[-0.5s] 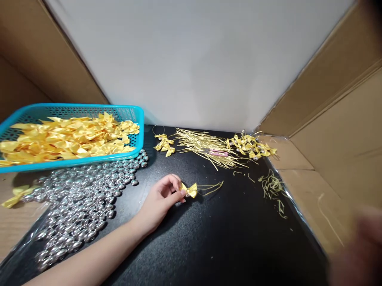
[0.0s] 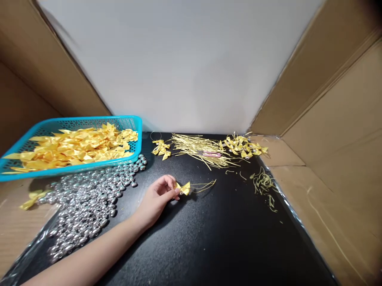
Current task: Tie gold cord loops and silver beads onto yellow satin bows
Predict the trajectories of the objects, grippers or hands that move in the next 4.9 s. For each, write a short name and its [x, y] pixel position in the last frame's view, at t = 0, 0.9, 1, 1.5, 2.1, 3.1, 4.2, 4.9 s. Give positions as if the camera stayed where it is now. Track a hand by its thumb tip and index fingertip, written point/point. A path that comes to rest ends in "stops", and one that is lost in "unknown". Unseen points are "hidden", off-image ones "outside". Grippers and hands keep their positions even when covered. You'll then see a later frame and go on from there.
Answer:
yellow satin bow with gold cord and silver bead: [183, 189] hidden hidden [189, 109] [193, 119] [193, 128] [197, 131] [206, 115]

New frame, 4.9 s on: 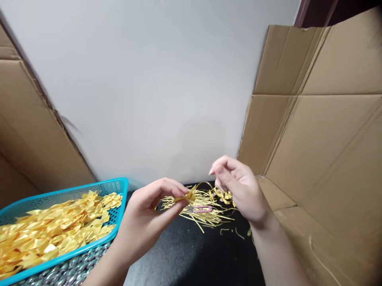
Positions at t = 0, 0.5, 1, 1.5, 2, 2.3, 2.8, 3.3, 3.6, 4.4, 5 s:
yellow satin bow with gold cord and silver bead: [186, 196] [179, 206] [168, 200] [172, 229] [165, 269] [156, 274] outside outside outside outside [173, 269]
left hand: [183, 201]/[181, 203] [168, 210]/[178, 213] [158, 212]/[161, 216] [172, 232]/[178, 241] [166, 259]/outside [154, 258]/outside [170, 278]/[181, 283] outside outside [170, 268]/outside [167, 249]/[163, 270]
right hand: [217, 163]/[213, 175] [184, 212]/[188, 215] [192, 209]/[184, 223] [177, 218]/[178, 233] [173, 246]/[181, 275] [177, 272]/outside [178, 278]/outside [175, 265]/outside [167, 262]/outside [172, 253]/outside [183, 239]/[192, 279]

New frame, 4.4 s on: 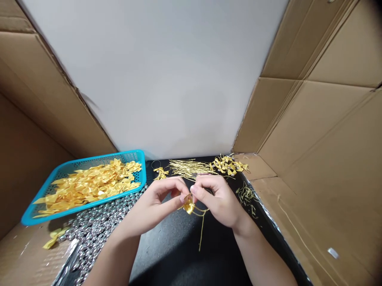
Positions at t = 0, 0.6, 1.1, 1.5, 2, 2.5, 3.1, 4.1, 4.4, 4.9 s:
yellow satin bow with gold cord and silver bead: [189, 205] [191, 198] [196, 180] [194, 182] [192, 191] [180, 178] [172, 176] [192, 195] [189, 202] [188, 202]
left hand: [190, 195]/[188, 204] [186, 190]/[184, 199] [175, 183]/[173, 191] [175, 183]/[178, 186] [185, 188]/[185, 195] [165, 172]/[163, 178] [166, 169]/[161, 177] [194, 189]/[191, 197] stops
right hand: [191, 189]/[198, 207] [196, 184]/[202, 201] [208, 171]/[211, 187] [202, 177]/[207, 194] [197, 180]/[202, 197] [200, 179]/[209, 194] [195, 178]/[201, 192] [196, 178]/[197, 192] [195, 180]/[198, 194] [192, 186]/[191, 192]

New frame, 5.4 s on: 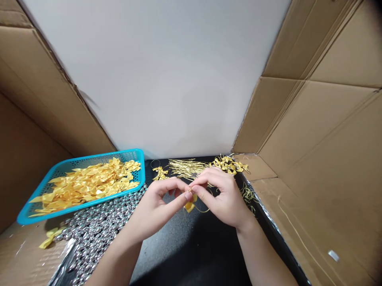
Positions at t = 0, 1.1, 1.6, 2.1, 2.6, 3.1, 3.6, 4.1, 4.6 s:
yellow satin bow with gold cord and silver bead: [190, 203] [189, 185] [182, 187] [182, 185] [174, 179] [178, 187] [185, 193] [181, 195] [182, 187]
left hand: [193, 193]/[192, 200] [172, 181]/[158, 198] [155, 172]/[154, 187] [160, 168]/[158, 178] [151, 164]/[151, 172] [177, 176]/[178, 183] [183, 181]/[179, 192] [183, 181]/[176, 191] [175, 175]/[164, 187]
right hand: [193, 186]/[192, 194] [197, 182]/[197, 191] [191, 184]/[191, 192] [190, 184]/[189, 192] [197, 184]/[194, 190] [208, 172]/[207, 176] [200, 173]/[195, 180] [184, 181]/[191, 196] [187, 186]/[196, 200]

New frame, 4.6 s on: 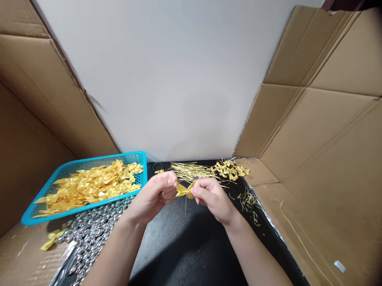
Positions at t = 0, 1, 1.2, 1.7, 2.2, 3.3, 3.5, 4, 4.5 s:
yellow satin bow with gold cord and silver bead: [185, 191] [179, 173] [180, 175] [190, 177] [190, 177] [188, 179] [187, 178] [192, 181] [191, 182]
left hand: [179, 178]/[167, 190] [175, 176]/[179, 159] [175, 177]/[180, 160] [180, 178]/[184, 162] [187, 184]/[186, 180] [190, 182]/[188, 170] [188, 180]/[186, 165] [189, 185]/[192, 175] [188, 186]/[189, 186]
right hand: [190, 190]/[199, 204] [199, 174]/[201, 168] [185, 186]/[188, 179] [189, 178]/[191, 179] [187, 181]/[189, 186] [187, 180]/[193, 192] [188, 180]/[191, 193] [199, 174]/[200, 189] [201, 178]/[201, 187]

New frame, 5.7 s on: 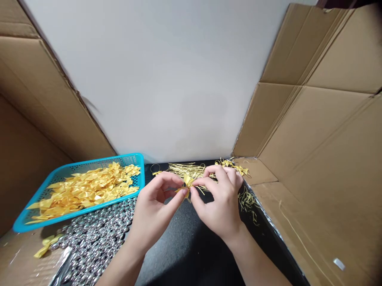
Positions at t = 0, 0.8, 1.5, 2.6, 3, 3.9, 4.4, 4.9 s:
yellow satin bow with gold cord and silver bead: [187, 188] [188, 188] [186, 191] [185, 197] [188, 204] [184, 210] [190, 209] [190, 210]
left hand: [186, 190]/[182, 187] [184, 191]/[180, 199] [183, 194]/[174, 202] [185, 195]/[188, 195] [185, 195]/[194, 199] [183, 200]/[183, 208] [184, 202]/[187, 206] [184, 200]/[183, 208]
right hand: [194, 185]/[194, 188] [197, 183]/[196, 188] [194, 189]/[194, 191] [192, 194]/[197, 200] [191, 199]/[195, 203] [193, 202]/[193, 204] [193, 196]/[192, 204] [195, 197]/[195, 205]

